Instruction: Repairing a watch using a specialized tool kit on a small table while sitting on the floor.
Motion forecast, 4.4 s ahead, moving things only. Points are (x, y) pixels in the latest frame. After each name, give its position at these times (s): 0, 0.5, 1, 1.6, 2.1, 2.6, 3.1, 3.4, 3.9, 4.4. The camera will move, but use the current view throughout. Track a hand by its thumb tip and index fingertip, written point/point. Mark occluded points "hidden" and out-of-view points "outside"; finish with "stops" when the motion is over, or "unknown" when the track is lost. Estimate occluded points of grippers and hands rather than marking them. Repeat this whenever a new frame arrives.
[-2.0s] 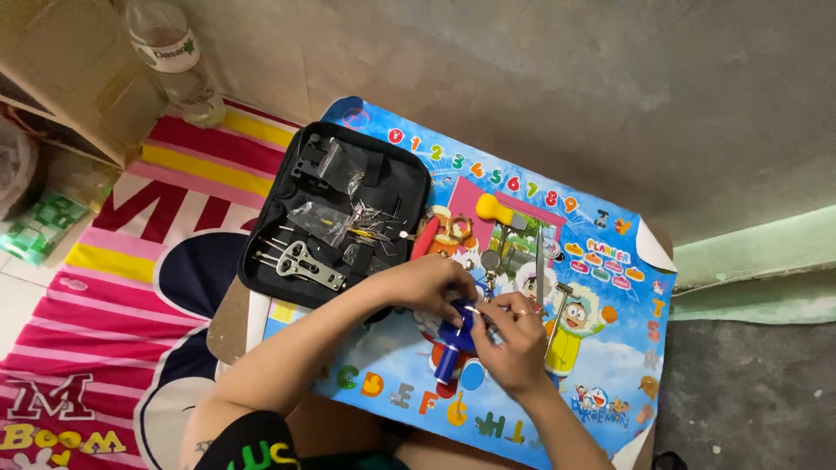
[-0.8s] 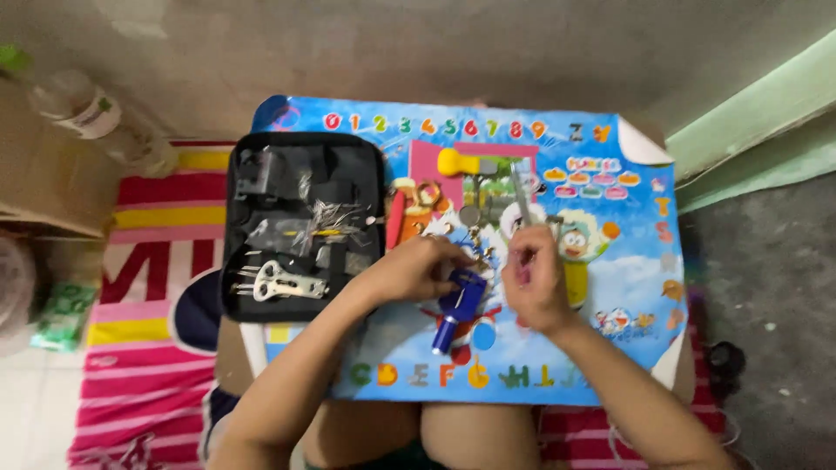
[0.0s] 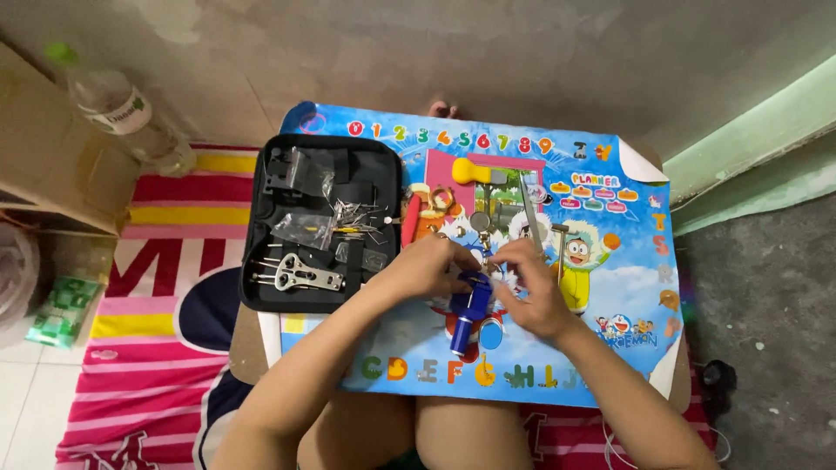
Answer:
left hand: (469, 289)/(478, 270) (471, 283)/(477, 265) (473, 288)/(479, 270) (477, 289)/(478, 267) (476, 288)/(476, 274) (476, 288)/(475, 277) (476, 289)/(474, 276) (475, 288)/(475, 276) (480, 282)/(498, 249) (481, 281)/(485, 254)
right hand: (498, 276)/(490, 263) (529, 259)/(529, 232) (526, 265)/(517, 264) (495, 271)/(484, 271) (488, 269)/(480, 272) (490, 269)/(483, 271) (484, 272)/(478, 274) (480, 275)/(473, 278) (479, 265)/(482, 275) (478, 264)/(484, 279)

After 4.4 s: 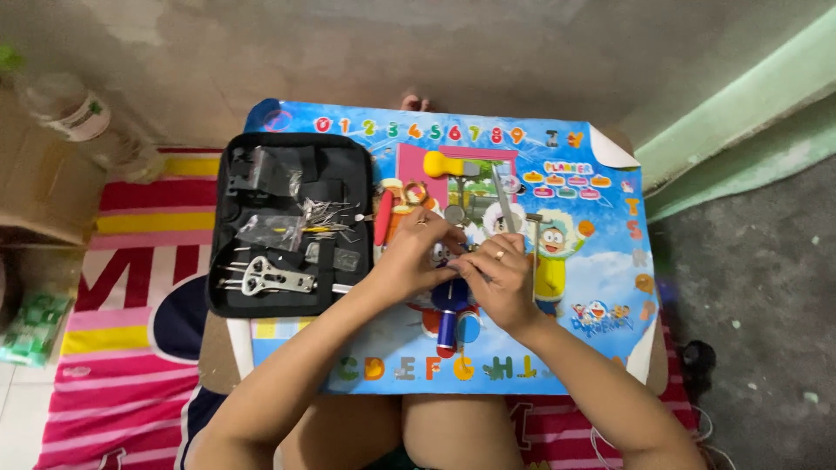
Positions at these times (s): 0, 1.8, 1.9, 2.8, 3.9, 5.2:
blue watch link remover tool: (449, 304) hidden (417, 286) (437, 295) (440, 296) (445, 304)
smartphone: hidden (640, 368) (635, 369) (689, 381) (672, 378) (616, 406)
right hand: (451, 254)/(459, 269) (607, 358)/(675, 376) (608, 361)/(671, 389) (649, 365)/(720, 406) (634, 368)/(701, 387) (519, 314)/(538, 301)

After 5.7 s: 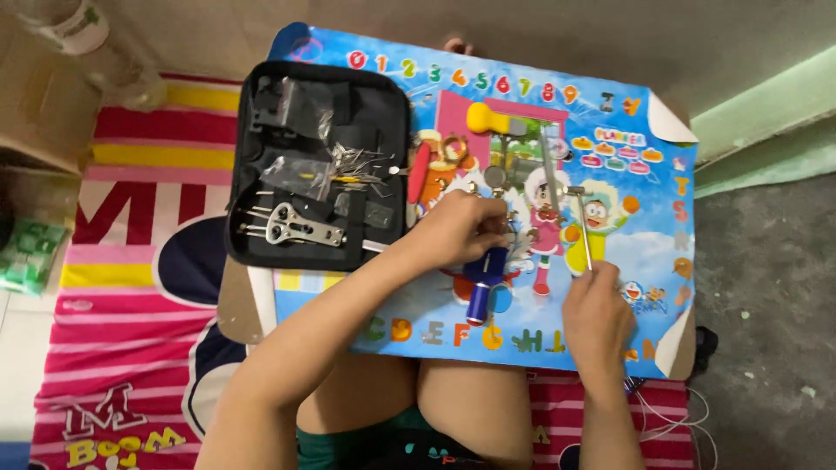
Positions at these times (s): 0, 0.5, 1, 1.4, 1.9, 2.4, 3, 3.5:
blue watch link remover tool: (485, 277) (485, 274) (485, 276) (485, 275) (482, 274) (483, 268) (540, 250) (496, 241)
small metal hammer: (584, 239) (576, 272) (563, 283) (563, 284) (608, 247) (579, 255) stops
left hand: (506, 242)/(499, 233) (500, 240)/(494, 238) (506, 245)/(505, 238) (501, 244)/(501, 241) (500, 247)/(501, 240) (474, 212)/(472, 197) (451, 207)/(463, 191) (445, 171)/(441, 166)
right hand: (590, 276)/(594, 271) (588, 337)/(585, 320) (572, 343)/(572, 325) (576, 343)/(576, 328) (606, 294)/(610, 291) (470, 303)/(508, 280) (542, 278)/(552, 275) (501, 271)/(517, 263)

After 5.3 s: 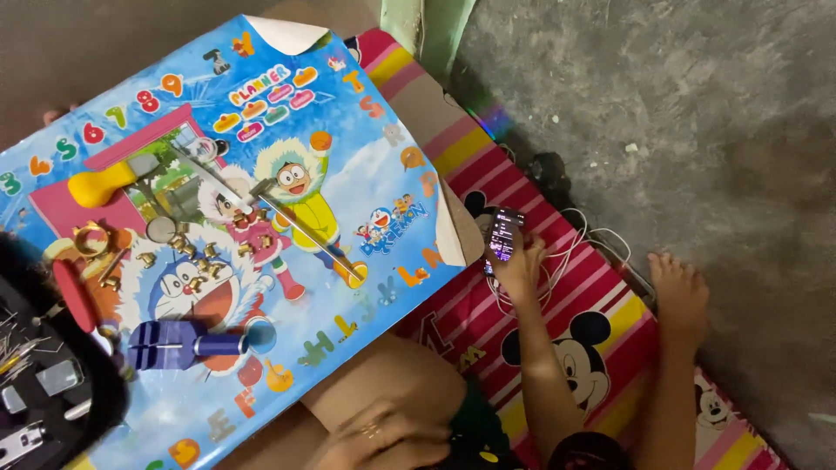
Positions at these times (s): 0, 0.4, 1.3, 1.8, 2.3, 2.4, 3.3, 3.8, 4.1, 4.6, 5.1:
smartphone: (503, 240) (505, 239) (513, 289) (515, 288) (519, 286) stops
left hand: (459, 439)/(458, 438) (501, 367)/(503, 343) (501, 346)/(516, 287) (501, 334)/(520, 282) (502, 332)/(510, 253) (502, 334)/(509, 250) (499, 335)/(503, 248) (499, 332)/(506, 252) (497, 337)/(503, 251) (500, 335)/(506, 250) (496, 341)/(501, 257)
right hand: (482, 249)/(513, 226) (480, 261)/(535, 237) (522, 326)/(548, 281) (522, 329)/(552, 279) (513, 342)/(554, 278) (510, 342)/(554, 279) (515, 334)/(553, 276) (520, 323)/(554, 273) (518, 330)/(553, 276) (532, 320)/(554, 274) (552, 305)/(549, 280)

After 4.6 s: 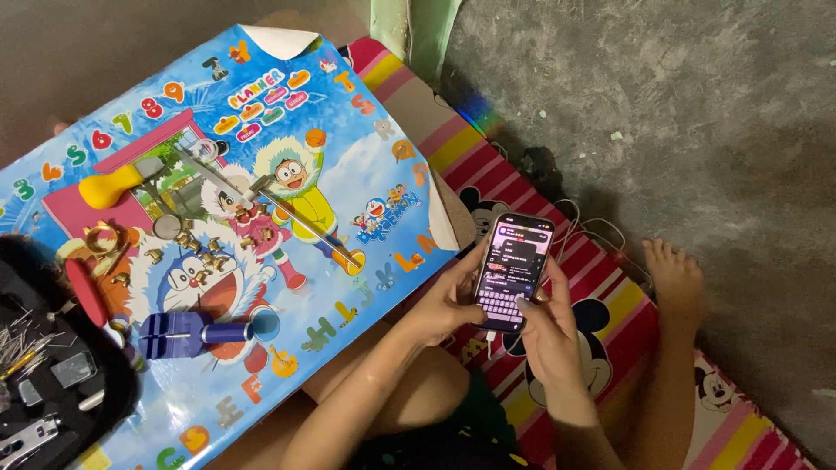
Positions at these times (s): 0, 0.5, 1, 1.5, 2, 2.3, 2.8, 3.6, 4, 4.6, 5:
smartphone: (512, 272) (513, 271) (512, 265) (503, 263) (504, 261) (502, 263) (500, 263) (504, 269) (502, 274) (493, 290) (493, 290)
left hand: (492, 315)/(494, 234) (490, 323)/(491, 242) (430, 387)/(436, 326) (370, 387)/(355, 360) (348, 370)/(344, 347) (399, 417)/(342, 358) (378, 422)/(348, 390) (382, 426)/(367, 426) (383, 451)/(369, 458) (127, 332)/(145, 307) (75, 276)/(67, 264)
right hand: (524, 301)/(543, 257) (543, 288)/(540, 264) (538, 257)/(532, 256) (492, 265)/(508, 241) (485, 271)/(509, 241) (485, 274)/(525, 246) (487, 273)/(512, 243) (486, 267)/(515, 240) (495, 266)/(552, 239) (358, 304)/(351, 303) (222, 338)/(220, 316)

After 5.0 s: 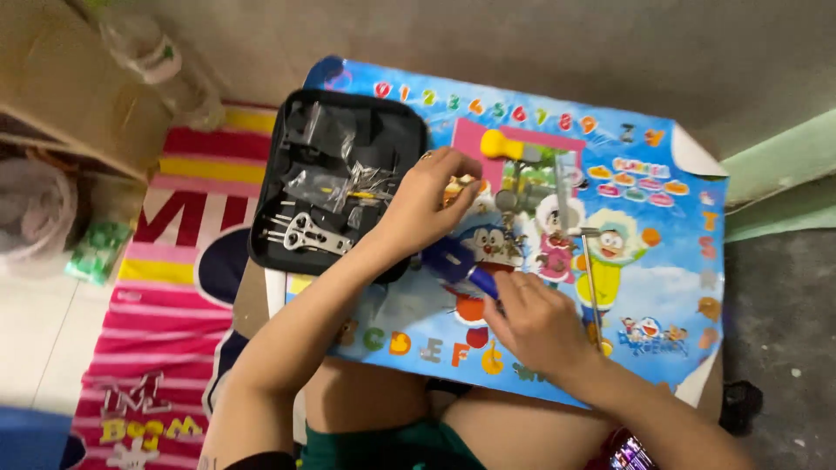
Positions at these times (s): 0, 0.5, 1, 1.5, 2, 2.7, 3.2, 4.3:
blue watch link remover tool: (462, 269) (553, 206) (565, 193) (532, 224) (461, 295) stops
left hand: (479, 186)/(482, 176) (481, 377)/(472, 318) (514, 316)/(488, 245) (520, 321)/(506, 258) outside/(460, 415) outside outside (392, 245)/(383, 245)
right hand: (485, 297)/(499, 282) (580, 244)/(578, 236) (605, 228)/(594, 220) (560, 266)/(575, 240) (477, 451)/(498, 387) outside outside/(574, 443) (555, 348)/(555, 307)

